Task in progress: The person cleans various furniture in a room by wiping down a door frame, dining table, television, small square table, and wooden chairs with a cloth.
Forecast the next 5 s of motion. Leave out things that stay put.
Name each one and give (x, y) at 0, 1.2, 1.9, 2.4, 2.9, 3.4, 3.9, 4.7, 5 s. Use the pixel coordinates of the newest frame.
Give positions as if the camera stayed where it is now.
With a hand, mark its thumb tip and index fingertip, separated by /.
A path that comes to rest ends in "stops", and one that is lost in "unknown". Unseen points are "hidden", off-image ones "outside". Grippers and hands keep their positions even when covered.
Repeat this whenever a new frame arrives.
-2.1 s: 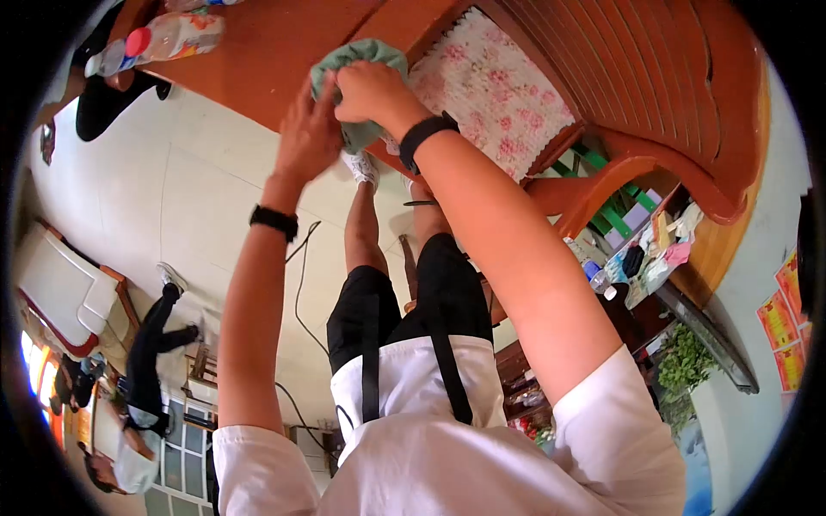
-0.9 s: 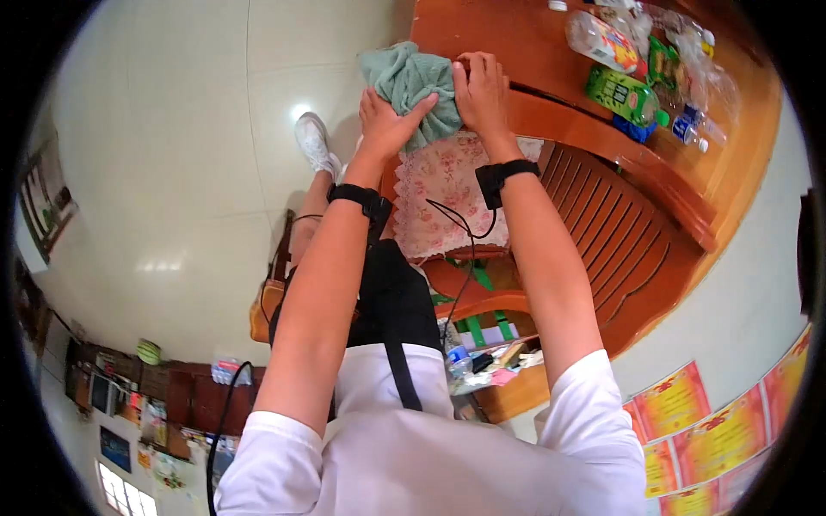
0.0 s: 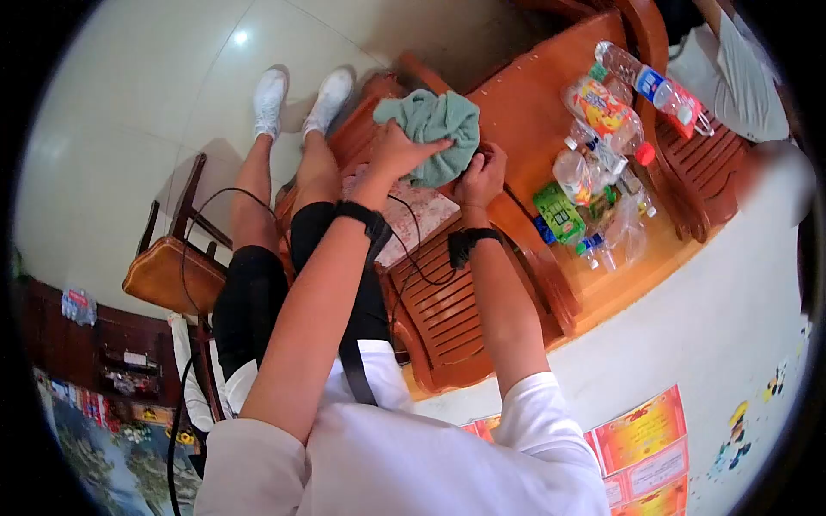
green cleaning cloth: (432, 132) (480, 66) (476, 86) (515, 80) (514, 78) (457, 109) (419, 97) (321, 160) (318, 130)
left hand: (449, 143)/(416, 113) (402, 174)/(403, 145) unknown
right hand: (479, 152)/(485, 144) (509, 94)/(498, 77) (479, 88)/(498, 68) (513, 100)/(541, 86) (515, 93)/(545, 78) (436, 126)/(450, 122) (435, 141)/(440, 120) (314, 157)/(322, 142) (318, 132)/(321, 107)

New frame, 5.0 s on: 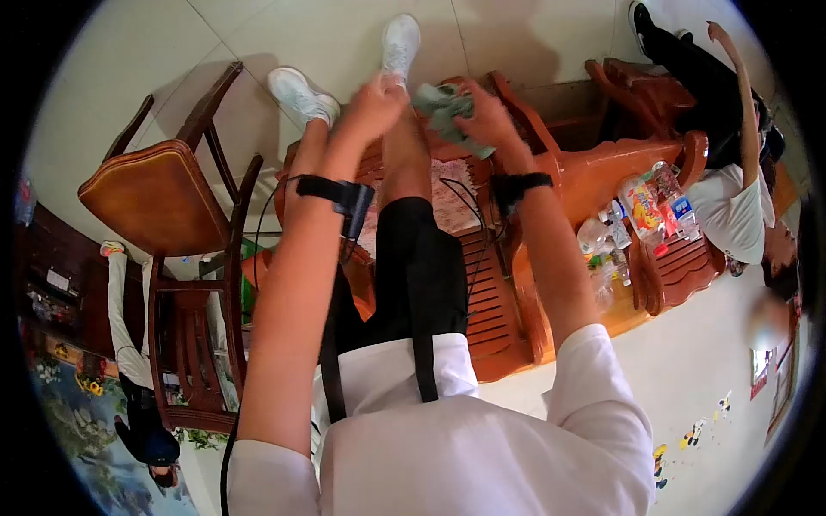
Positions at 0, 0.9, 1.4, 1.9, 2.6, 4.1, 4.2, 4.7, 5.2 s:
green cleaning cloth: (448, 114) (448, 95) (206, 210) (119, 177) (131, 198) (162, 210) (164, 208) (159, 198) (139, 210)
right hand: (452, 117)/(459, 93) (428, 87)/(430, 62) (174, 208)/(180, 166) (150, 205)/(128, 195) (143, 212)/(124, 189) (183, 229)/(158, 205) (184, 217)/(157, 197) (188, 180)/(157, 161) (164, 197)/(146, 188)

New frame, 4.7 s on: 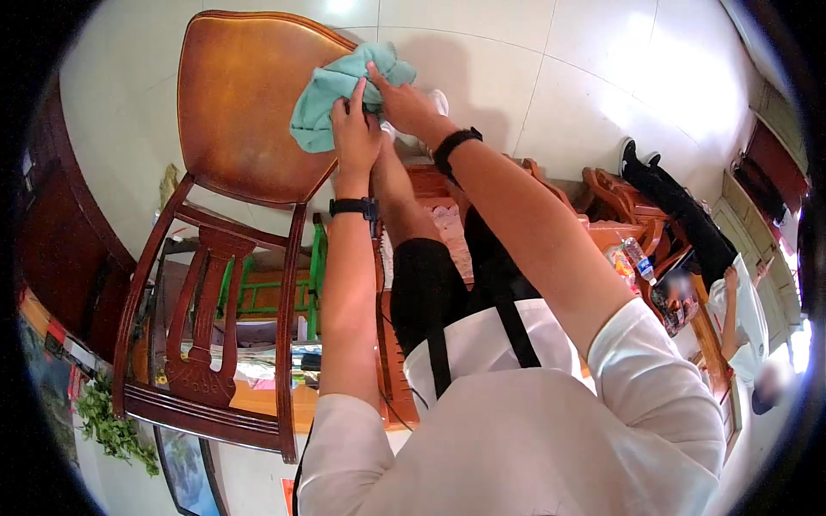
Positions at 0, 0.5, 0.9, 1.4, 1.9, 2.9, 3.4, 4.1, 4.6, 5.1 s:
green cleaning cloth: (342, 93) (280, 88) (248, 111) (228, 92) (213, 98) (374, 117) (263, 119) (306, 186) (247, 124) (349, 100)
left hand: (375, 112)/(363, 76) (295, 94)/(266, 61) (261, 97)/(225, 76) (214, 62)/(190, 41) (188, 77)/(180, 69) (392, 130)/(333, 122) (260, 129)/(213, 141) (313, 190)/(277, 210) (221, 125)/(184, 113) (367, 110)/(353, 74)
right hand: (384, 103)/(370, 63) (332, 98)/(314, 75) (283, 96)/(270, 79) (222, 70)/(234, 64) (214, 79)/(220, 63) (417, 100)/(422, 92) (296, 127)/(300, 113) (325, 174)/(340, 167) (297, 100)/(305, 98) (373, 124)/(391, 124)

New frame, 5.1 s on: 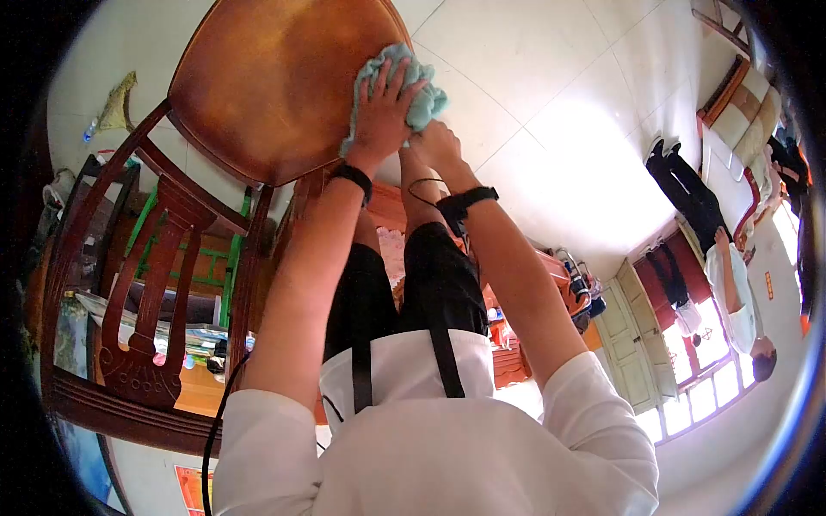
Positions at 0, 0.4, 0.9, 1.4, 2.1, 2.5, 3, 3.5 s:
green cleaning cloth: (398, 93) (356, 75) (274, 122) (246, 93) (203, 69) (225, 56) (257, 40) (413, 104)
left hand: (411, 112)/(426, 74) (345, 70)/(343, 29) (271, 134)/(223, 134) (237, 84)/(182, 75) (192, 56)/(179, 37) unknown
right hand: (407, 127)/(418, 133) (396, 95)/(408, 105) (311, 101)/(323, 90) (305, 93)/(317, 67) (206, 17)/(213, 16) unknown

